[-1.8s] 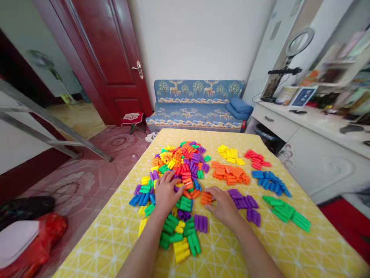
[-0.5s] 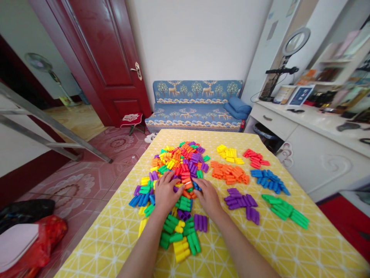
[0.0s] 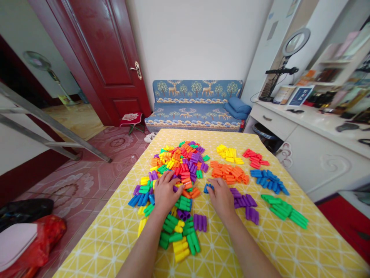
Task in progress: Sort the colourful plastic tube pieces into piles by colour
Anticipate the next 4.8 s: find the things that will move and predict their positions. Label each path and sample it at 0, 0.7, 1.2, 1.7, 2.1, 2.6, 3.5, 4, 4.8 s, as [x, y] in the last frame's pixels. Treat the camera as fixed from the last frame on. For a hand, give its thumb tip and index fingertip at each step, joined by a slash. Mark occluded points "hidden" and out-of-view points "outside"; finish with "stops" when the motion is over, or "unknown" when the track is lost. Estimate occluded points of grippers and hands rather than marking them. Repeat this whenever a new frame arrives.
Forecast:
blue tube piece: [208, 188] [260, 174] [270, 179] hidden hidden hidden hidden hidden hidden
blue tube piece: hidden hidden hidden hidden hidden hidden [162, 182] [174, 169] [179, 173]
left hand: [182, 185]/[180, 181] [182, 185]/[180, 181] [182, 185]/[180, 181] [182, 185]/[180, 181] [183, 185]/[181, 178] [158, 185]/[152, 182] [167, 179]/[167, 172] [180, 167]/[181, 161] [173, 180]/[170, 172]
right hand: [209, 187]/[206, 181] [257, 173]/[259, 170] [265, 179]/[269, 174] [195, 190]/[195, 177] [191, 190]/[190, 180] [191, 190]/[190, 182] [191, 190]/[190, 182] [191, 190]/[191, 179] [192, 189]/[192, 179]

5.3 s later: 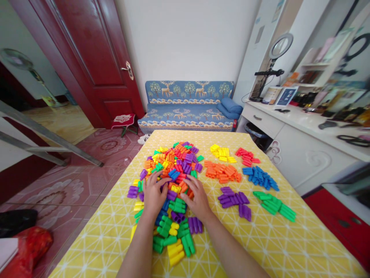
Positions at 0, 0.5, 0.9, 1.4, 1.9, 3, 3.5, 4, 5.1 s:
blue tube piece: [174, 175] [172, 177] [188, 182] [193, 184] [206, 177] hidden hidden hidden hidden
green tube piece: [194, 175] [194, 175] [194, 175] [194, 175] [194, 175] [194, 175] [194, 175] [194, 178] [241, 184]
left hand: [166, 183]/[171, 179] [173, 180]/[176, 172] [185, 187]/[188, 182] [176, 183]/[176, 173] [174, 184]/[174, 178] stops
right hand: [182, 194]/[183, 180] [181, 195]/[181, 181] [188, 189]/[189, 177] [190, 188]/[194, 178] [204, 182]/[207, 173] [260, 160]/[260, 161] [198, 185]/[190, 174] [197, 181]/[188, 176] [239, 187]/[239, 180]

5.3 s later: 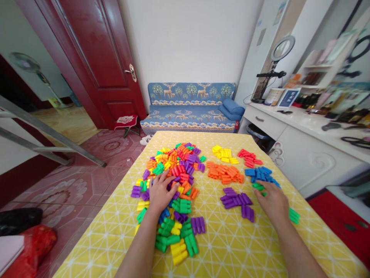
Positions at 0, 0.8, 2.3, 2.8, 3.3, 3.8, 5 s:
orange tube piece: [186, 188] [186, 188] [209, 187] [213, 173] [212, 170] hidden hidden
red tube piece: hidden hidden [184, 179] [184, 179] [184, 179] [184, 178] [243, 154]
right hand: [256, 187]/[257, 182] [209, 199]/[204, 193] [210, 191]/[205, 184] [214, 176]/[210, 170] [212, 170]/[209, 165] [191, 188]/[180, 181] [246, 155]/[244, 153]

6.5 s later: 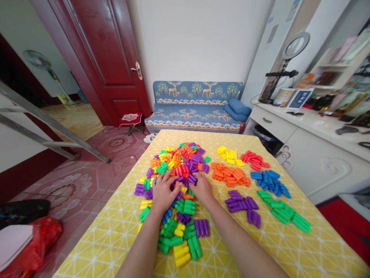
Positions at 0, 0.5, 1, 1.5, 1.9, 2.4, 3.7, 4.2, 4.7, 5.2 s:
purple tube piece: [193, 179] [201, 185] [203, 206] [206, 200] [227, 194] hidden hidden hidden hidden hidden
purple tube piece: hidden [200, 188] [201, 208] [221, 201] stops
orange tube piece: [200, 197] [201, 203] [200, 216] [200, 216] [200, 216] [200, 216] [200, 216] [201, 219] [208, 202] [241, 165]
right hand: [192, 183]/[192, 175] [200, 191]/[199, 179] [206, 201]/[202, 202] [210, 202]/[206, 198] [229, 197]/[224, 191] [214, 202]/[211, 196] [212, 205]/[209, 203] [199, 219]/[199, 220] [212, 200]/[206, 197] [238, 165]/[237, 166]

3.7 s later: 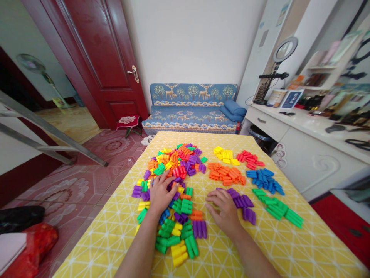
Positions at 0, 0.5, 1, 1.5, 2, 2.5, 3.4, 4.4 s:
orange tube piece: [197, 215] [198, 218] [204, 201] [236, 164] [233, 168] hidden hidden hidden
orange tube piece: [186, 197] [186, 197] [186, 197] [186, 197] [186, 197] [186, 197] [200, 204] hidden
right hand: [208, 204]/[206, 202] [196, 219]/[196, 219] [208, 199]/[202, 196] [233, 164]/[233, 165] [231, 166]/[230, 164] [188, 200]/[183, 195] [202, 210]/[196, 204] [199, 190]/[194, 183]

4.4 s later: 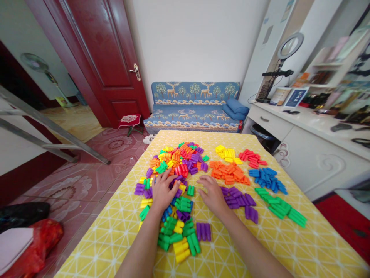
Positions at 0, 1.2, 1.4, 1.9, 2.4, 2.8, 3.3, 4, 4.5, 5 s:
green tube piece: [185, 205] [195, 196] [199, 192] [202, 189] [199, 188] [228, 182] [274, 195] hidden hidden hidden
small green tube piece: [191, 191] hidden hidden [198, 186] [195, 190] [198, 186] stops
right hand: [201, 189]/[196, 182] [191, 199]/[189, 188] [196, 193]/[195, 183] [198, 190]/[198, 182] [196, 192]/[198, 182] [230, 183]/[232, 173] [275, 190]/[276, 190] [258, 192]/[257, 186] [248, 190]/[244, 187] [192, 212]/[187, 206]

